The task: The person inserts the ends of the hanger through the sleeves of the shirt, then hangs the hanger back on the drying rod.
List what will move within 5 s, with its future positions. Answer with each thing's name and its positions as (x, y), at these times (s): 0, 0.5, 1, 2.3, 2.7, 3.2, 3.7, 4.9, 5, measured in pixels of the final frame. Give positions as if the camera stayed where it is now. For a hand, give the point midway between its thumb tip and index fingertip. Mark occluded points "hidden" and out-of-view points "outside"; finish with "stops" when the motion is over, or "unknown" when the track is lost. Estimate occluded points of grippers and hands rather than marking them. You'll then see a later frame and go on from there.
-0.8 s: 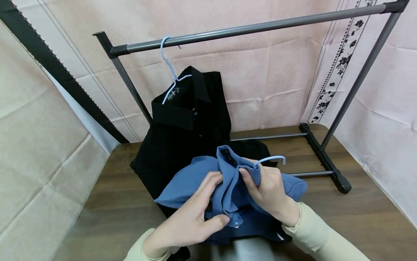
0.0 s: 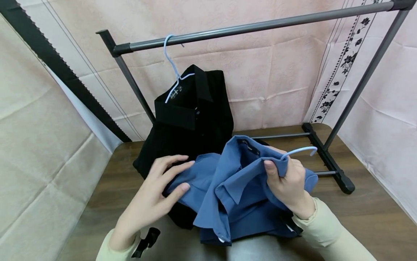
blue button-up shirt: (240, 193) (242, 193) (241, 194) (244, 195) (243, 206) (243, 206) (241, 210) (238, 209) (237, 208)
light blue plastic hanger: (268, 164) (269, 166) (267, 162) (273, 164) (261, 174) (253, 178) (245, 185) (226, 176) (221, 173)
left hand: (191, 177) (196, 177) (191, 191) (183, 190) (200, 187) (202, 194) (202, 198) (181, 186) (177, 185)
right hand: (264, 156) (266, 156) (264, 154) (278, 153) (260, 164) (251, 169) (244, 177) (258, 174) (264, 171)

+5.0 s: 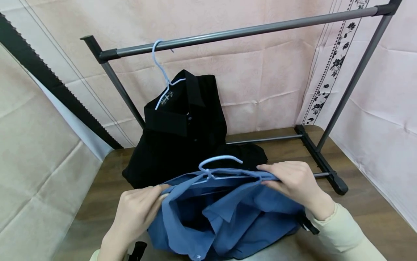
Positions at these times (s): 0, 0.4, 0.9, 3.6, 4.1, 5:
blue button-up shirt: (231, 215) (225, 215) (227, 210) (236, 164) (226, 167) (223, 159)
light blue plastic hanger: (214, 180) (213, 178) (217, 173) (187, 112) (191, 95) (196, 83)
left hand: (168, 194) (167, 193) (154, 205) (151, 177) (152, 163) (166, 140)
right hand: (258, 176) (268, 173) (279, 172) (283, 141) (269, 154) (254, 151)

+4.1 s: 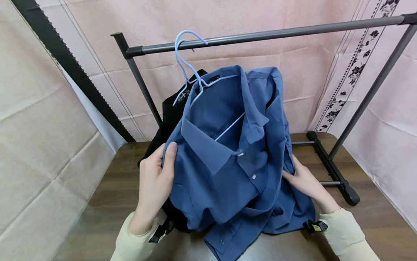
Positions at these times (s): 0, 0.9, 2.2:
blue button-up shirt: (238, 167) (234, 159) hidden
light blue plastic hanger: (210, 94) (215, 83) hidden
left hand: (169, 156) (183, 136) unknown
right hand: (280, 157) (265, 153) unknown

